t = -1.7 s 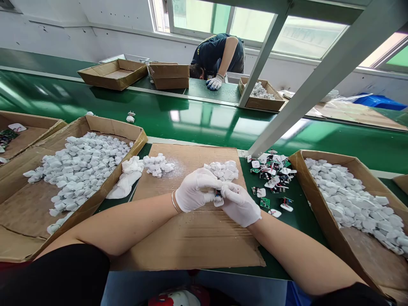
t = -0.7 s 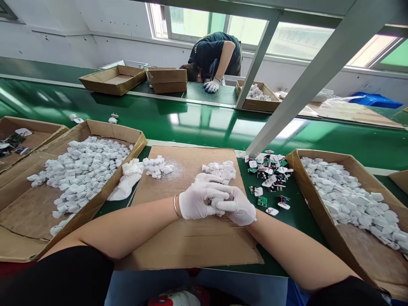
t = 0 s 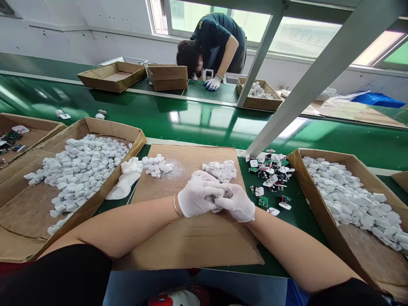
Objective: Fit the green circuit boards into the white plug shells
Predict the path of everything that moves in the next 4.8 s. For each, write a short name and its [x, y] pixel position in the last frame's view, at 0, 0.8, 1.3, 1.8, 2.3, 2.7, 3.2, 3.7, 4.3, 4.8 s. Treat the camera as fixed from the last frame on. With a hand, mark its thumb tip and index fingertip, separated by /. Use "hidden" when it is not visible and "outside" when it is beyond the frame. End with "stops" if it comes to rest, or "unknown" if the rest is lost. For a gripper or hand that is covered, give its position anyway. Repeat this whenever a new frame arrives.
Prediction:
green circuit board with white plug plate: [216, 203] [217, 201] [216, 199] [216, 198] [216, 197] [217, 198] [221, 198] [224, 204] [224, 203] [222, 198]
left hand: [225, 203]/[222, 197] [224, 201]/[221, 197] [223, 199]/[230, 187] [223, 199]/[227, 188] [224, 197]/[225, 188] [226, 201]/[222, 194] [227, 208]/[227, 191] [232, 213]/[233, 193] [228, 208]/[232, 188] [221, 201]/[235, 182]
right hand: [214, 201]/[209, 199] [216, 199]/[212, 199] [219, 197]/[214, 199] [220, 194]/[213, 193] [220, 193]/[218, 198] [213, 200]/[219, 201] unknown

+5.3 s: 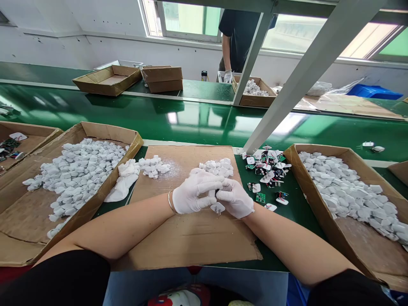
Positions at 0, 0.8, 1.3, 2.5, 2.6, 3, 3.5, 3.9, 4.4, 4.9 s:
left hand: [218, 200]/[230, 186] [220, 207]/[216, 200] unknown
right hand: [215, 195]/[214, 194] [213, 199]/[213, 201] [215, 199]/[214, 201] [212, 201]/[214, 203] [211, 200]/[215, 203] [213, 194]/[216, 205] [208, 193]/[206, 198] [207, 197]/[210, 198] [215, 189]/[217, 199] [213, 192]/[212, 192]

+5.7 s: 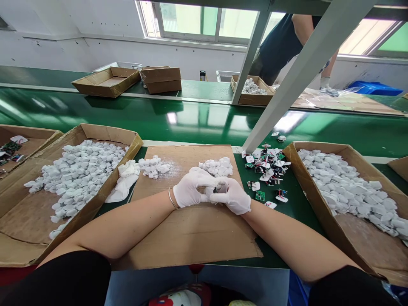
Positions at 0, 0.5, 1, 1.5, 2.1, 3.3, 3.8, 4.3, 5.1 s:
green circuit board with white plug plate: [218, 190] [190, 150] [201, 134] [21, 128] stops
white plug shell: [209, 191] [183, 149] [129, 143] [11, 130] stops
large handful of wired green circuit boards: [266, 195] [266, 195] [266, 195] [266, 195] [266, 195] [277, 183] [292, 185] [190, 209] [187, 210]
left hand: [220, 197]/[212, 196] [197, 153]/[189, 137] [205, 132]/[194, 132] [202, 166]/[197, 154] [206, 168]/[203, 157] [204, 167]/[203, 159] [206, 166]/[203, 158] [199, 158]/[203, 159] [197, 158]/[201, 162]
right hand: [209, 198]/[213, 198] [209, 194]/[207, 174] [202, 212]/[196, 198] [210, 196]/[204, 180] [249, 193]/[271, 170] [271, 187]/[275, 184] [288, 186]/[290, 184] [192, 223]/[185, 215] [250, 173]/[253, 167]

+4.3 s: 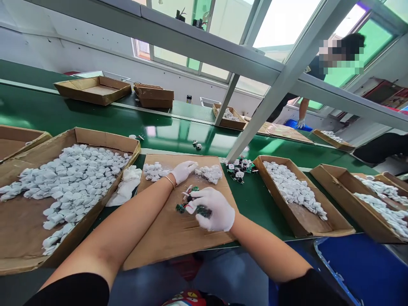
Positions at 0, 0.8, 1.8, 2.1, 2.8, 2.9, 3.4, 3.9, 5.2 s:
small handful of wired green circuit boards: [238, 176] [237, 176] [219, 203] stops
bunch of wired green circuit boards: [242, 167] [242, 167] [237, 165] [238, 168] [240, 175] [259, 182] [255, 181] stops
left hand: [198, 164]/[199, 166] [197, 164]/[198, 168] [197, 165]/[198, 169] [196, 165]/[198, 168] [197, 165]/[198, 169] [197, 165]/[198, 169] [197, 172]/[198, 167] [203, 176]/[200, 173] [179, 163]/[177, 162]
right hand: [200, 213]/[194, 207] [234, 178]/[236, 174] [235, 164]/[241, 155] unknown

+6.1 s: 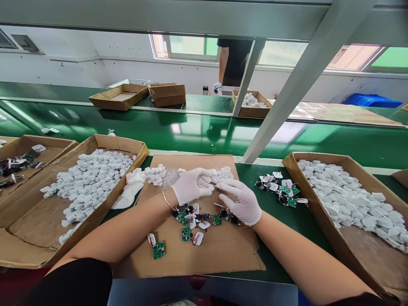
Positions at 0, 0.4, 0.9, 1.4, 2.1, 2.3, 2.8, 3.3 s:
green circuit board with white plug plate: hidden hidden hidden hidden [206, 213] [205, 207] [214, 196] [216, 189]
left hand: [213, 194]/[212, 179] [220, 207]/[219, 191] [207, 183]/[207, 180] [205, 179]/[205, 182] [208, 218]/[211, 210] [207, 219]/[206, 210] [211, 185]/[207, 188] [213, 182]/[211, 185]
right hand: [223, 194]/[218, 187] [217, 200]/[209, 198] [225, 195]/[222, 189] [221, 197]/[218, 192] [221, 197]/[222, 190] [222, 195]/[223, 191] [227, 192]/[220, 188] [223, 195]/[215, 188]

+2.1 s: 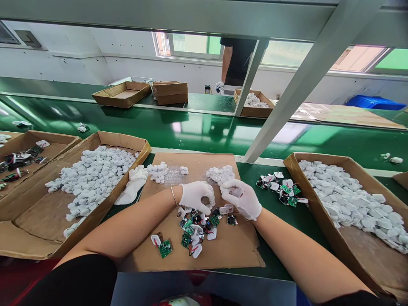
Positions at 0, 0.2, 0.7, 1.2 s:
green circuit board with white plug plate: [208, 210] [206, 204] [216, 193] [218, 187]
left hand: [210, 215]/[212, 208] [208, 216]/[207, 207] [213, 183]/[209, 186] [215, 180]/[213, 183]

